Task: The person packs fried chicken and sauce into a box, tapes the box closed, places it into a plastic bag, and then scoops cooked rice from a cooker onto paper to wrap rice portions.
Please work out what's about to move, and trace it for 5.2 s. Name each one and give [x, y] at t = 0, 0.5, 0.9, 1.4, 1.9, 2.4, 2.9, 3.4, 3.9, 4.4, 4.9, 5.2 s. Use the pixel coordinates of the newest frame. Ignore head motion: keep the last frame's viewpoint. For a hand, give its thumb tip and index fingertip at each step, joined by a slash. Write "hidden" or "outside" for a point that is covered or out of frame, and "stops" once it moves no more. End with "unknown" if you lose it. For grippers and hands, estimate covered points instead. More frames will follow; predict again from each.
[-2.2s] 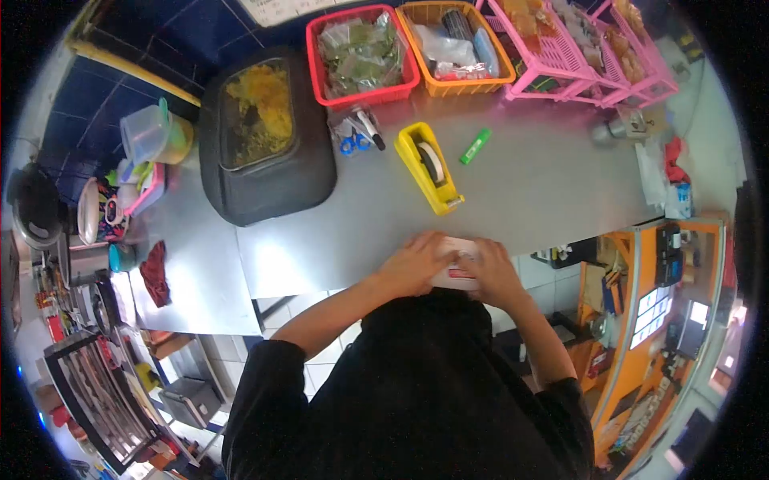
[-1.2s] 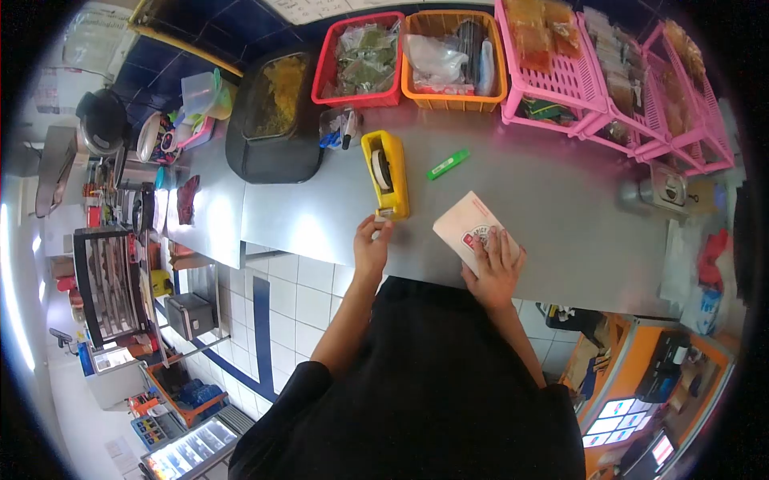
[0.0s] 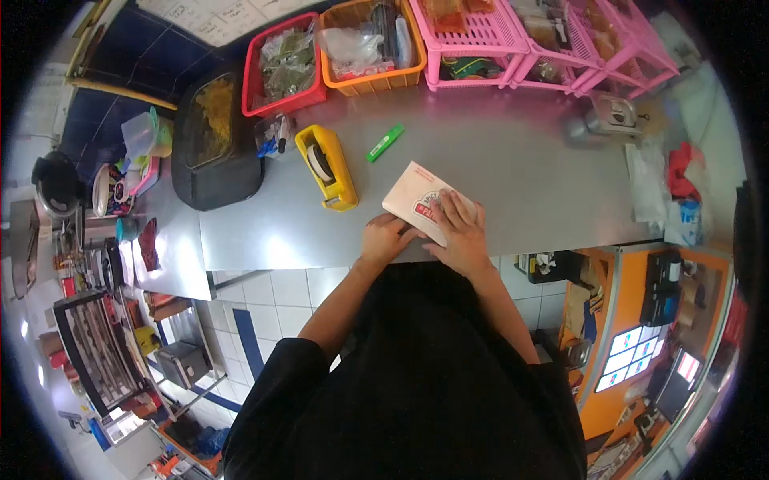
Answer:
pink and red food box: [427, 203] [433, 198] [448, 188] [438, 173] [470, 189] stops
white printed order label: hidden hidden hidden [678, 276] [678, 276] [678, 273] [683, 296] [567, 262] [477, 171] [485, 173] [484, 176] [489, 171]
left hand: [421, 231]/[408, 225] [393, 216]/[389, 207] [472, 204]/[452, 166] [474, 195]/[456, 168] [517, 260]/[501, 237] [464, 306]/[452, 291] [504, 304]/[492, 287] [406, 241]/[386, 231] [326, 185]/[333, 188] [338, 206]/[343, 213] [478, 151]/[462, 130] [390, 180]/[360, 181]
right hand: [429, 245]/[436, 206] [426, 225]/[435, 199] [522, 262]/[547, 240] [669, 354]/[681, 368] [671, 349]/[680, 359] [678, 277]/[681, 278] [682, 293]/[691, 286] [575, 258]/[582, 223] [484, 168]/[483, 152] [493, 173]/[491, 146] stops

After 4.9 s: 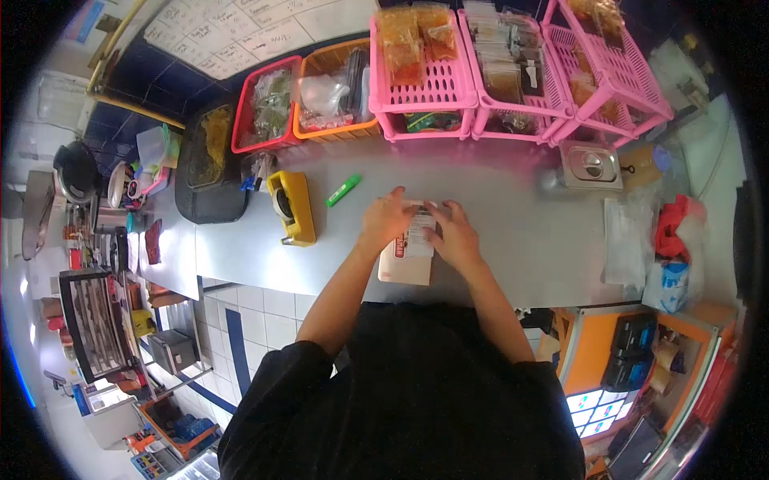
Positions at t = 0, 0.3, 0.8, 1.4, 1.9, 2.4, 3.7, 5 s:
pink and red food box: [407, 245] [407, 242] [408, 242] [407, 240] [409, 238] [421, 232] [421, 230] [411, 237]
white printed order label: [419, 233] [422, 230] [420, 231] [422, 227] [422, 232] [432, 224] stops
clear plastic carrier bag: hidden hidden hidden hidden hidden [628, 236] [668, 244] [404, 354]
left hand: [416, 208]/[406, 186] [331, 230]/[309, 227] [277, 237]/[287, 235] [415, 249]/[412, 240] [421, 266]/[407, 233] [443, 255]/[423, 224] [445, 252]/[427, 221] [424, 343]/[411, 340]
right hand: [428, 234]/[430, 204] [427, 233]/[424, 204] [425, 230]/[428, 203] [435, 237]/[425, 226] [479, 269]/[482, 245] [651, 231]/[661, 223] [726, 271]/[728, 267] [425, 288]/[421, 288]

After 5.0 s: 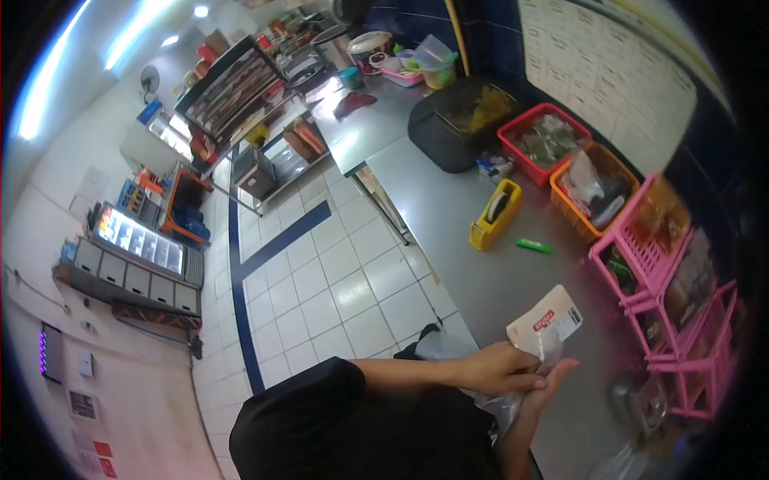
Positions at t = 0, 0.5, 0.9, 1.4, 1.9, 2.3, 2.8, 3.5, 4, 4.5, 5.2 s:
pink and red food box: [544, 322] [544, 322] [544, 322] [526, 319] [415, 284] [511, 341] [528, 326] stops
white printed order label: [562, 326] [562, 326] [562, 326] [553, 306] [548, 318] [543, 328] [535, 342] stops
clear plastic carrier bag: [499, 382] [443, 314] [417, 315] [362, 297] [414, 278] [490, 357] [520, 328] [518, 331] [511, 323] [501, 326] [501, 326]
thin clear plastic glove: hidden hidden hidden hidden hidden hidden [567, 155] [580, 165] [594, 162] [605, 145] [606, 140]
left hand: [538, 386]/[522, 378] [365, 272]/[367, 265] [369, 257]/[370, 254] [356, 264]/[357, 268] [357, 314]/[375, 310] [388, 335]/[406, 322] [473, 285]/[500, 269] [500, 257]/[513, 249] [505, 228]/[508, 229] [602, 184]/[603, 170] [599, 190]/[598, 170]
right hand: [557, 358]/[545, 356] [477, 327]/[482, 322] [453, 324]/[454, 316] [515, 307]/[552, 284] [417, 270]/[414, 266] [518, 334]/[540, 352] [574, 217]/[577, 224] [593, 178]/[597, 175] [609, 166]/[614, 161] [623, 158]/[628, 153] [644, 177]/[649, 174]

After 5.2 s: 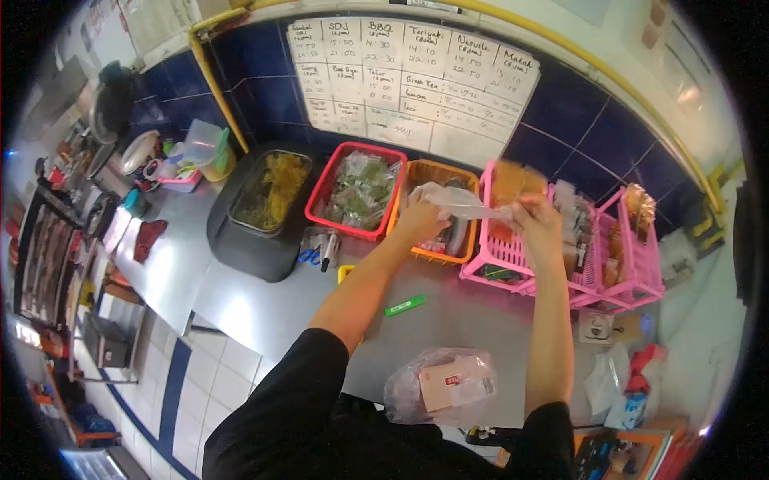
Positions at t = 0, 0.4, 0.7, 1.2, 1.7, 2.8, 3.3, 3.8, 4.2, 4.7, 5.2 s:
pink and red food box: [453, 384] [453, 384] [453, 384] [453, 384] [453, 384] [453, 384] [453, 384] [443, 375] [437, 368] [440, 361] [407, 386]
clear plastic carrier bag: [440, 386] [440, 386] [440, 386] [440, 386] [440, 386] [440, 386] [440, 386] [443, 364] [440, 379] [465, 373] [442, 381]
thin clear plastic glove: [459, 202] [497, 267] [485, 333] [510, 403] [515, 417] [536, 410] [480, 393] hidden hidden hidden hidden
left hand: [446, 223]/[435, 200] [458, 252]/[462, 221] [444, 365]/[446, 357] [476, 414]/[480, 409] [506, 397]/[500, 398] [406, 449]/[396, 422] [434, 422]/[454, 397] [463, 368]/[463, 355] [450, 397]/[451, 382] [400, 453]/[423, 430] [376, 354]/[402, 382]
right hand: [510, 209]/[513, 202] [525, 339]/[537, 328] [452, 380]/[473, 358] [522, 399]/[542, 379] [519, 420]/[529, 405] [548, 414]/[561, 387] [451, 400]/[471, 365] [454, 400]/[487, 359] [413, 391]/[439, 363] [466, 358]/[465, 354] [424, 368]/[444, 329]

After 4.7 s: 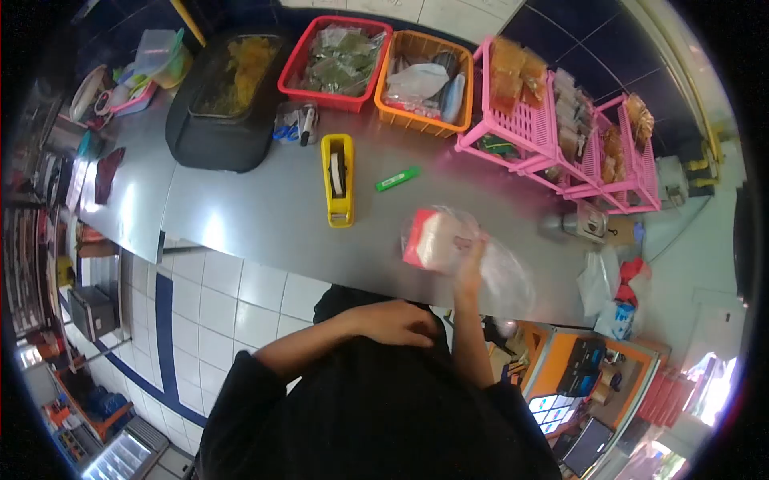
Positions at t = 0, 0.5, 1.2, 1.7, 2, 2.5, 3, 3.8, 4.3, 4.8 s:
pink and red food box: [440, 241] [424, 266] [417, 269] [414, 268] [417, 270] [432, 267] [448, 266] stops
clear plastic carrier bag: [469, 254] [478, 257] [426, 268] [425, 266] [431, 268] [449, 278] [422, 262] [447, 271] [447, 270] [451, 261]
left hand: [417, 350]/[436, 320] [379, 227]/[410, 261] [291, 113]/[288, 114] [283, 111]/[280, 111] [262, 113]/[260, 109] [383, 222]/[385, 216] [421, 275]/[421, 269] [449, 271]/[446, 273] [448, 268]/[447, 272] [455, 284]/[454, 279]
right hand: [470, 237]/[466, 233] [451, 233]/[462, 191] [433, 265]/[453, 241] [435, 262]/[442, 239] [434, 256]/[450, 234] [443, 280]/[451, 272] [455, 286]/[458, 280] [463, 273]/[459, 269] [465, 275]/[463, 270] [458, 275]/[461, 265]

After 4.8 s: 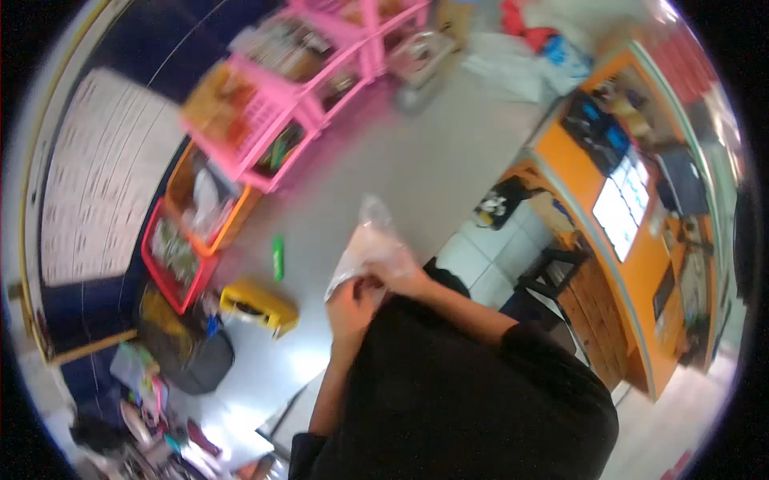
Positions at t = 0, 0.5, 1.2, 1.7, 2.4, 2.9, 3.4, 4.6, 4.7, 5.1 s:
pink and red food box: [364, 259] [411, 226] hidden hidden hidden hidden hidden hidden hidden hidden
clear plastic carrier bag: [369, 250] [424, 221] hidden hidden hidden hidden hidden hidden hidden hidden
left hand: [367, 283]/[364, 279] [352, 220]/[351, 216] [298, 392]/[286, 396] [297, 427]/[295, 418] outside outside outside [135, 446]/[132, 444] [136, 443]/[134, 441] [143, 457]/[141, 453]
right hand: [368, 267]/[365, 255] [438, 215]/[429, 208] [342, 366]/[320, 347] [283, 419]/[257, 406] [208, 438]/[210, 433] [214, 465]/[214, 463] outside [159, 470]/[150, 458] stops

